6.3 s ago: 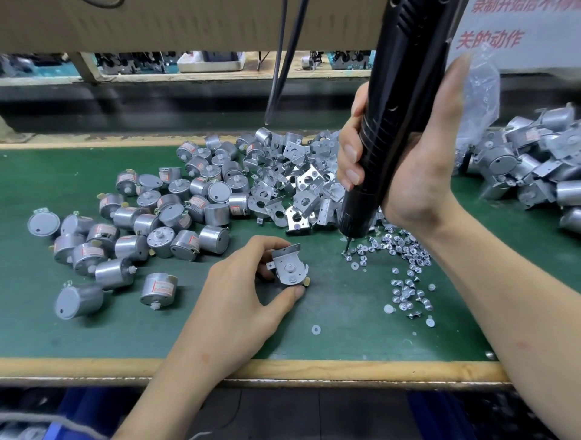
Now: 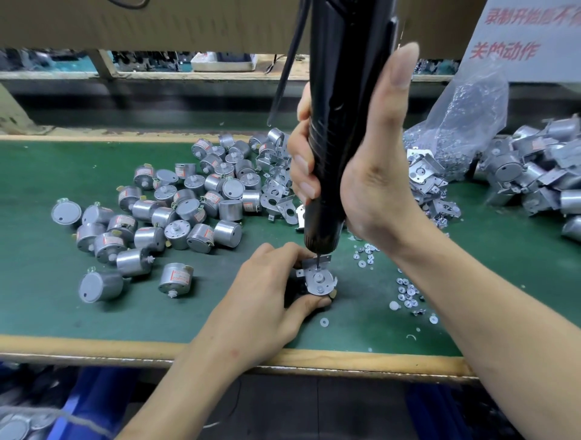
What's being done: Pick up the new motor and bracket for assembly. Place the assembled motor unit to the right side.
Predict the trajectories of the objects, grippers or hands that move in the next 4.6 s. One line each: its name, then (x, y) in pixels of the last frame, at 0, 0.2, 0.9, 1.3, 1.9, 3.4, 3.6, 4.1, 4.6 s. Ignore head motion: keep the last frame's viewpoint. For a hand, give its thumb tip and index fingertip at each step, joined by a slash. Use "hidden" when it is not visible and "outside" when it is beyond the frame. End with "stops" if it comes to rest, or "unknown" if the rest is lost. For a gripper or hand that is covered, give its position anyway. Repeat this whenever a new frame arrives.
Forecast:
black electric screwdriver: hidden (357, 102) (415, 43) (415, 43) (415, 43) (419, 132) (424, 130) (429, 123) (424, 126)
silver motor with attached bracket: (317, 278) (317, 279) (315, 272) (398, 263) hidden hidden hidden hidden hidden
silver cylindrical motor: (176, 279) (176, 279) (176, 279) (176, 279) (217, 268) (319, 267) stops
metal mounting bracket: hidden hidden (310, 219) (310, 219) (310, 219) (310, 219) (310, 219) (300, 231) (287, 249)
left hand: (331, 299)/(320, 268) (331, 297)/(314, 266) (321, 293)/(319, 252) (323, 291)/(302, 237) (223, 283)/(210, 260) (342, 289)/(312, 254) (351, 293)/(320, 246) (343, 276)/(307, 245) (292, 256)/(291, 252)

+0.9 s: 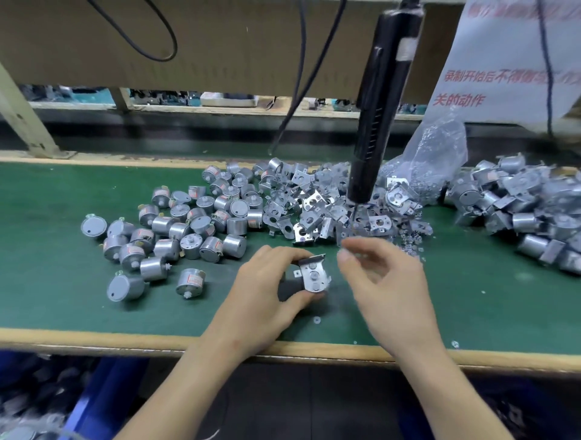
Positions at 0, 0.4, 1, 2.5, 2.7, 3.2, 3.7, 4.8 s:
black electric screwdriver: (381, 104) (381, 104) (381, 104) (386, 166) (391, 165) (393, 160) (389, 162) (382, 161)
silver motor with attached bracket: (309, 276) (376, 268) hidden hidden hidden hidden hidden hidden
silver cylindrical motor: (190, 283) (190, 283) (226, 273) (312, 274) stops
metal mounting bracket: (303, 233) (303, 233) (303, 233) (303, 233) (305, 234) (296, 245) (285, 260) (284, 292)
left hand: (314, 294)/(312, 259) (315, 289)/(298, 247) (230, 287)/(219, 267) (332, 292)/(307, 264) (339, 294)/(313, 257) (332, 280)/(303, 255) (290, 265)/(289, 261) (295, 300)/(291, 288)
right hand: (337, 253)/(337, 244) (371, 259)/(369, 255) outside (418, 167)/(345, 196) (418, 167)/(350, 197) (422, 160)/(347, 195) (413, 169)/(342, 199) (408, 171)/(342, 201)

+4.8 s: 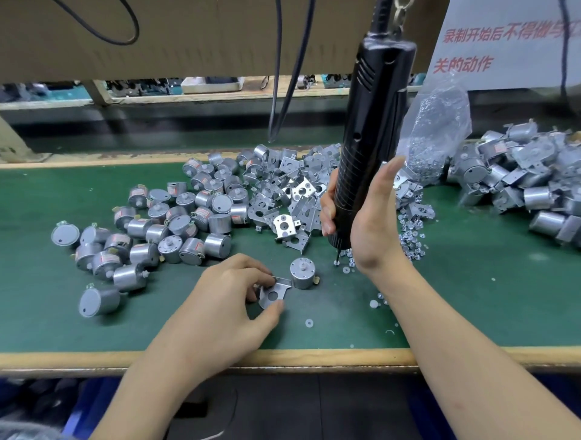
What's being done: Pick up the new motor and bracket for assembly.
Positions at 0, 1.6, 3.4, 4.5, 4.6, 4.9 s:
black electric screwdriver: (370, 141) (387, 111) (328, 121) (372, 125) stops
metal mounting bracket: (274, 292) (302, 263) stops
left hand: (285, 303)/(280, 289) (305, 281)/(302, 248) (312, 282)/(295, 257) (314, 274)/(299, 252) (319, 282)/(301, 253) (317, 285)/(299, 249)
right hand: (400, 150)/(327, 190) (412, 134)/(329, 181) (339, 144)/(284, 215) (396, 137)/(331, 180) stops

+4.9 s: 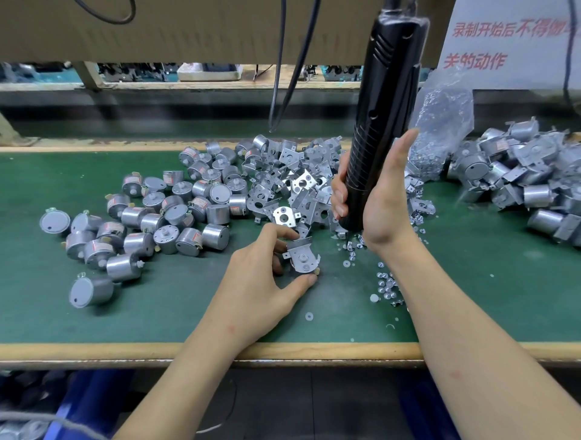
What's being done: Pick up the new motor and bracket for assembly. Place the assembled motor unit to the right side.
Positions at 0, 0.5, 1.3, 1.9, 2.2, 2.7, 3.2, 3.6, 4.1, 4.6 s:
black electric screwdriver: (380, 120) (374, 99) (330, 102) (324, 105) (332, 104) (379, 60) (379, 60) (379, 60) (357, 70) (414, 134)
silver cylindrical motor: (302, 261) (303, 263) (304, 263) (304, 262) (304, 262) (333, 270) outside hidden hidden hidden
metal mounting bracket: (301, 254) (303, 256) (303, 258) (304, 256) (304, 257) (331, 261) hidden hidden hidden hidden
silver cylindrical motor: (215, 236) (215, 236) (215, 236) (215, 236) (215, 236) (215, 236) (219, 236) (251, 257) (280, 275) (281, 273)
left hand: (318, 278)/(301, 242) (315, 276)/(301, 240) (315, 274)/(301, 237) (315, 272)/(300, 235) (316, 270)/(300, 233) (332, 289)/(330, 242) (216, 245)/(200, 239) (264, 268)/(256, 245) (297, 283)/(295, 252) (296, 254)/(289, 239)
right hand: (410, 127)/(337, 174) (400, 117)/(323, 168) (355, 121)/(288, 177) (345, 112)/(287, 179) (344, 118)/(289, 182) (340, 255)/(332, 252) outside outside/(528, 92) (324, 96)/(340, 70) (471, 66)/(379, 141)

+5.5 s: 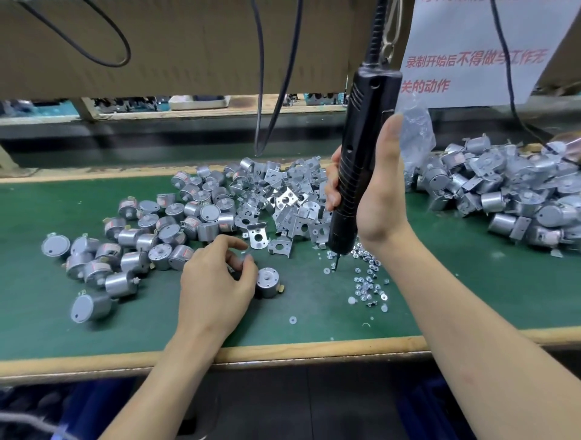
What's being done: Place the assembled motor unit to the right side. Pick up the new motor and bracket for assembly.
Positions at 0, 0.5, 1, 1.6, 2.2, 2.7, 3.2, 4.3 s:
black electric screwdriver: (363, 159) (364, 155) (361, 158) (365, 161) (364, 160) (362, 162) (357, 163) (354, 175)
left hand: (250, 256)/(247, 249) (245, 255)/(247, 251) (239, 262)/(246, 254) (239, 262)/(248, 253) (243, 260)/(249, 255) (244, 260)/(248, 254) (251, 254)/(250, 255) (276, 297)/(253, 260)
right hand: (395, 112)/(334, 167) (393, 117)/(337, 166) (395, 107)/(335, 171) (397, 118)/(337, 172) (398, 116)/(336, 170) (398, 117)/(335, 170) (391, 118)/(332, 173) (396, 130)/(327, 183)

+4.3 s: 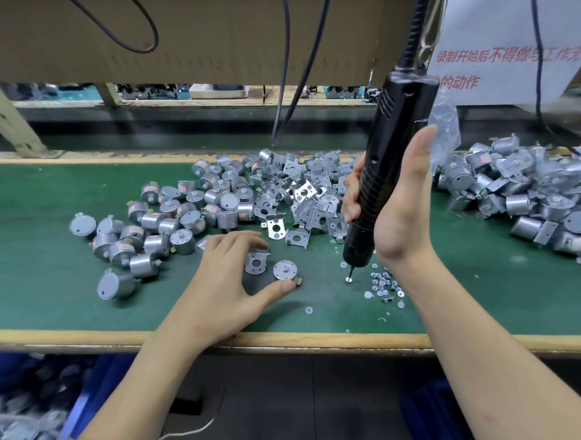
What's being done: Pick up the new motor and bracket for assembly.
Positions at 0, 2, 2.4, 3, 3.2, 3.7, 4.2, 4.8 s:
black electric screwdriver: (386, 168) hidden hidden (291, 147) (300, 148) (291, 148) (376, 138) (384, 157)
metal mounting bracket: (257, 262) (283, 266) (282, 266) (285, 269) (286, 269) (284, 267) stops
left hand: (295, 286)/(272, 249) (289, 282)/(285, 252) (291, 281)/(285, 255) (292, 282)/(290, 263) (293, 279)/(289, 258) (293, 279)/(285, 259) (299, 280)/(291, 249) (282, 266)/(290, 249)

